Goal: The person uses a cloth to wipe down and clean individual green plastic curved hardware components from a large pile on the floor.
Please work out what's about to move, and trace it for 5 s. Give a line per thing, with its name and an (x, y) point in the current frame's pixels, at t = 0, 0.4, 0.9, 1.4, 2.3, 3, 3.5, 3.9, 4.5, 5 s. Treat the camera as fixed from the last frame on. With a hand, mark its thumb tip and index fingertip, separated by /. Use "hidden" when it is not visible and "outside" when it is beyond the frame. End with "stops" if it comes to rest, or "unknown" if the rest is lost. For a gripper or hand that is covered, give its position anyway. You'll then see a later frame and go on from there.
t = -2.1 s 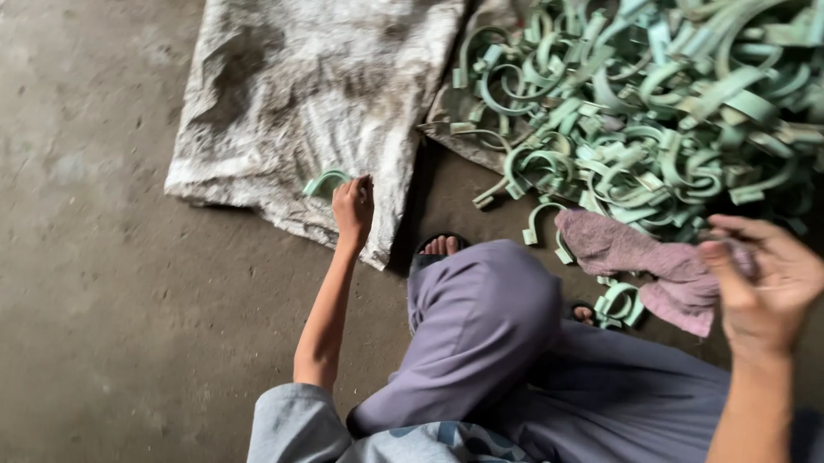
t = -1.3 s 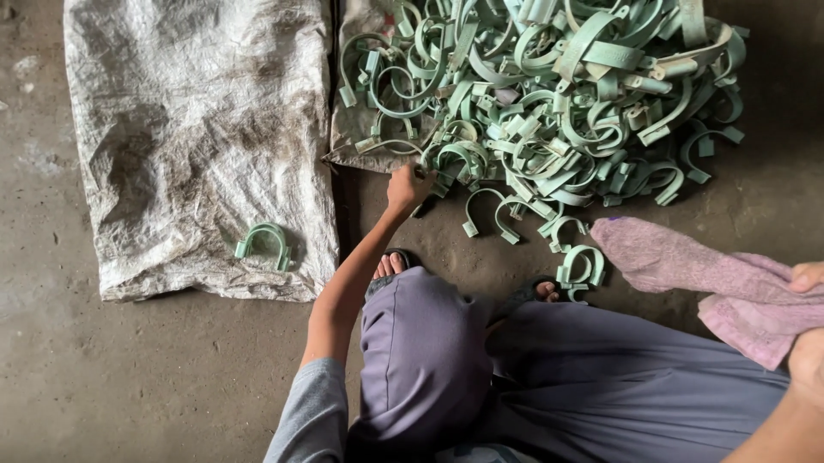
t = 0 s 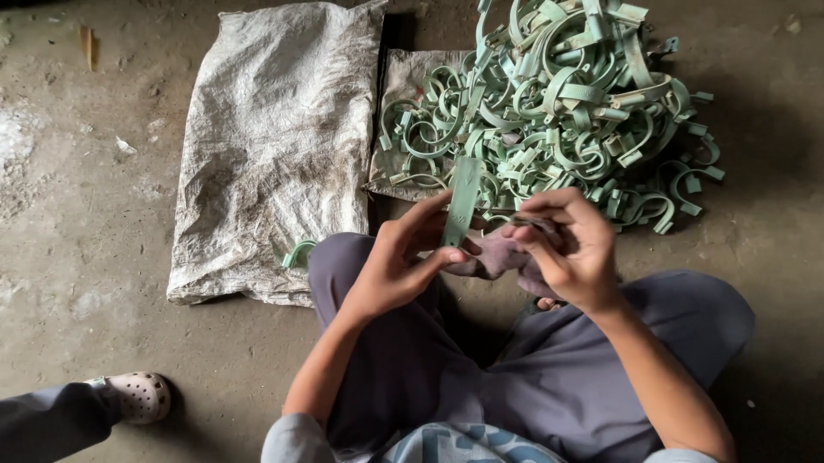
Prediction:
green plastic curved clamp: (462, 201) (476, 228) (499, 230) (477, 215) (477, 211) (484, 212) (485, 216) (489, 216) (480, 219) (474, 221)
pink cloth: (512, 251) (508, 273) (532, 272) (509, 251) (485, 268) (490, 272) (535, 232) (522, 237) (521, 275) (528, 236)
left hand: (462, 260)/(459, 193) (476, 275)/(469, 225) (497, 278)/(497, 252) (486, 256)/(482, 230) (475, 259)/(473, 229) (473, 262)/(473, 235) (475, 267)/(479, 239) (475, 269)/(479, 239) (490, 273)/(488, 244) (476, 256)/(473, 256)
right hand: (512, 230)/(522, 206) (490, 236)/(495, 226) (507, 224)/(513, 217) (484, 234)/(480, 226) (486, 240)/(479, 226) (484, 247)/(474, 246) (485, 249)/(476, 242) (488, 247)/(479, 247) (493, 241)/(493, 236) (475, 244)/(470, 242)

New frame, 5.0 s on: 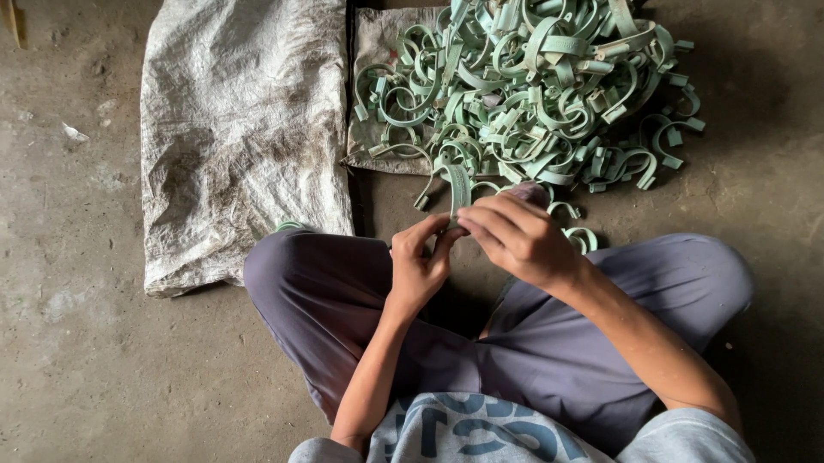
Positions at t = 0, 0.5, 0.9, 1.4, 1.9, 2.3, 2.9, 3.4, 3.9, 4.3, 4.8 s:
green plastic curved clamp: (460, 190) (472, 201) (479, 190) (467, 199) (470, 213) (472, 217) (443, 208) (438, 230) (430, 221) (443, 192) (436, 185)
pink cloth: (518, 202) (491, 236) (521, 246) (506, 222) (517, 237) (534, 215) (502, 216) (501, 245) (503, 207) (474, 214) (509, 195)
left hand: (464, 227)/(460, 227) (458, 238)/(469, 246) (475, 247)/(477, 230) (472, 236)/(472, 239) (475, 235)/(481, 239) (468, 248)/(480, 251) (429, 221)/(445, 222) (415, 207)/(433, 196) (431, 207)/(442, 203) (438, 179)/(437, 174) (428, 171)/(429, 169)
right hand: (463, 214)/(457, 212) (485, 201)/(481, 197) (494, 202)/(493, 194) (479, 201)/(477, 197) (513, 199)/(508, 198) (510, 201)/(516, 184) (502, 182)/(502, 178) (488, 196)/(484, 186) (491, 203)/(484, 185) (471, 187)/(464, 187) (460, 210)/(458, 208)

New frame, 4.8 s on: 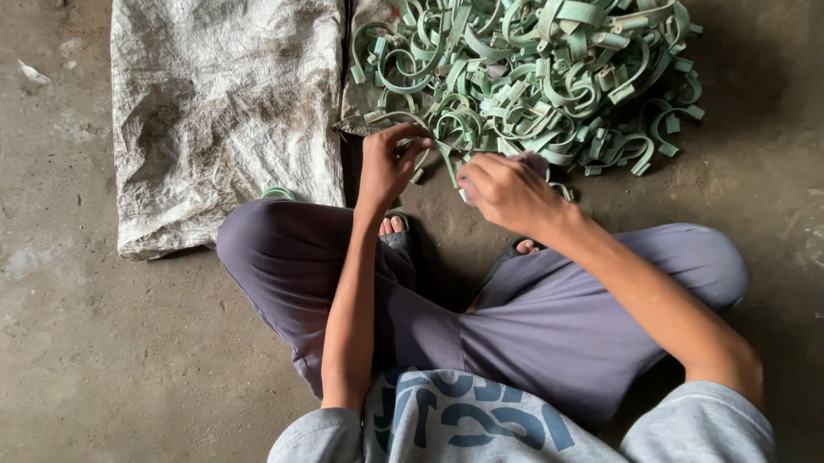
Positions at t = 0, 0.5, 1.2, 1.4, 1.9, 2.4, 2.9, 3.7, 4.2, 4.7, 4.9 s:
green plastic curved clamp: (440, 154) (443, 151) (431, 134) (435, 132) (444, 108) (442, 122) (436, 129) (449, 119) (452, 126) (451, 114) (456, 116)
pink cloth: (515, 170) (468, 185) (492, 172) (495, 189) (483, 187) (476, 196) (477, 194) (500, 162) (489, 177) (466, 168) (464, 178)
left hand: (433, 139)/(434, 136) (438, 138)/(438, 135) (420, 121)/(423, 118) (426, 118)/(429, 115) (458, 147)/(448, 141) (459, 150)/(455, 128) (457, 143)/(458, 132) (446, 149)/(439, 126) (444, 143)/(449, 133) (441, 136)/(443, 119) (447, 141)/(447, 123)
right hand: (462, 182)/(460, 180) (469, 162)/(465, 158) (493, 138)/(489, 132) (485, 139)/(478, 133) (481, 130)/(478, 128) (471, 141)/(467, 134) (461, 151)/(457, 144) (491, 139)/(488, 137) (470, 136)/(467, 132) (456, 144)/(454, 139) (457, 132)/(456, 126)

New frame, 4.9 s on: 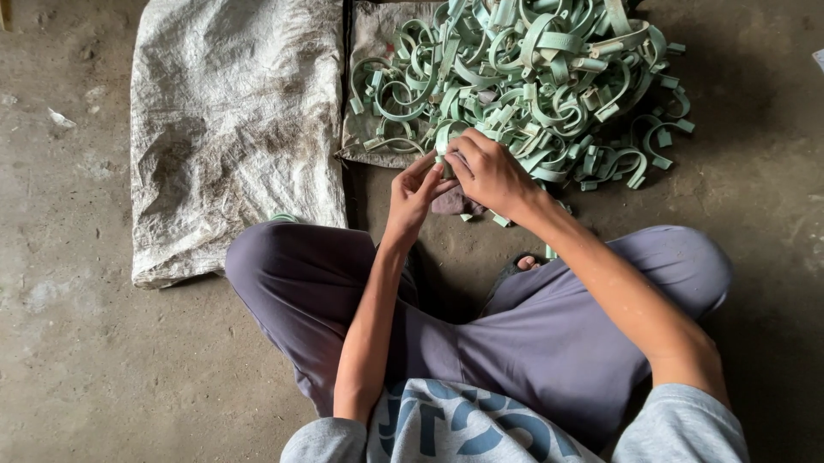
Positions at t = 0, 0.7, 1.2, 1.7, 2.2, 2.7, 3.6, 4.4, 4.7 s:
pink cloth: (457, 199) (457, 195) (472, 191) (462, 194) (469, 197) (466, 201) (461, 185) (476, 188) (470, 189)
left hand: (438, 165)/(439, 148) (428, 159)/(428, 141) (436, 164)/(440, 153) (438, 166)/(435, 151) (432, 162)/(437, 171) (432, 172)/(435, 175) (428, 165)/(432, 166) (439, 171)/(437, 170) (445, 174)/(440, 180)
right hand: (447, 157)/(447, 151) (451, 166)/(448, 163) (451, 158)/(447, 153) (446, 168)/(441, 165) (451, 161)/(445, 157) (439, 171)/(434, 170) (432, 174)/(428, 171) (459, 158)/(454, 153) (456, 171)/(456, 170)

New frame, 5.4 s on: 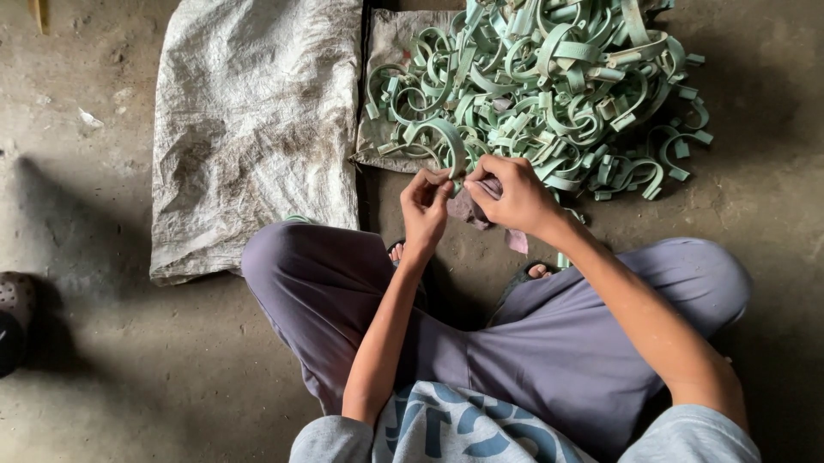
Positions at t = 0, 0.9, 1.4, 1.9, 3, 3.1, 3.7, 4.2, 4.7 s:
green plastic curved clamp: (448, 139) (456, 138) (458, 141) (471, 164) (472, 168) (469, 168) (463, 157) (453, 144) (438, 143)
pink cloth: (483, 206) (484, 211) (485, 211) (510, 205) (505, 198) (495, 201) (497, 196) (523, 178) (504, 187)
left hand: (453, 180)/(446, 187) (458, 183)/(450, 191) (459, 181)/(454, 187) (457, 179)/(462, 171) (454, 185)/(467, 175) (458, 192)/(464, 177) (458, 185)/(454, 155) (453, 183)/(440, 147) (444, 177)/(427, 143)
right hand: (467, 186)/(473, 186) (468, 186)/(471, 185) (468, 187)/(471, 187) (500, 162)/(498, 157) (484, 169)/(481, 165) (483, 170)/(480, 167) (475, 176)/(473, 171) (465, 181)/(465, 178) (464, 187)/(461, 184)

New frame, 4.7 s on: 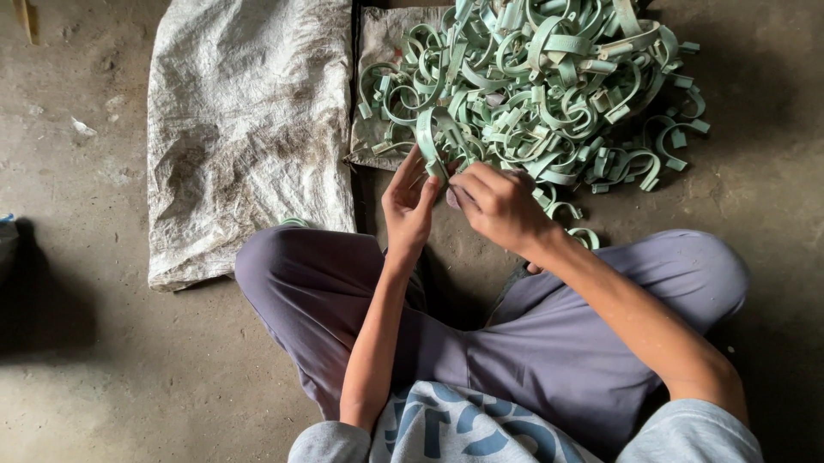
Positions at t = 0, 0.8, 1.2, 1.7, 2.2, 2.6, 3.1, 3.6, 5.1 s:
green plastic curved clamp: (427, 141) (461, 153) (476, 149) (469, 144) (479, 140) (464, 140) (466, 156) (474, 159) (489, 159)
pink cloth: (496, 184) (501, 199) (488, 223) (486, 217) (492, 214) (490, 206) (501, 200) (503, 205) (505, 181)
left hand: (435, 176)/(416, 142) (439, 184)/(440, 153) (486, 204)/(466, 175) (475, 190)/(470, 181) (471, 192)/(467, 172) (461, 185)/(472, 176) (482, 199)/(470, 190) (485, 206)/(473, 196) (493, 216)/(479, 205)
right hand: (455, 186)/(452, 183) (478, 161)/(473, 154) (469, 166)/(467, 159) (466, 169)/(464, 158) (475, 158)/(475, 150) (470, 161)/(469, 154) (476, 175)/(471, 172) (475, 165)/(469, 163) (482, 173)/(477, 171)

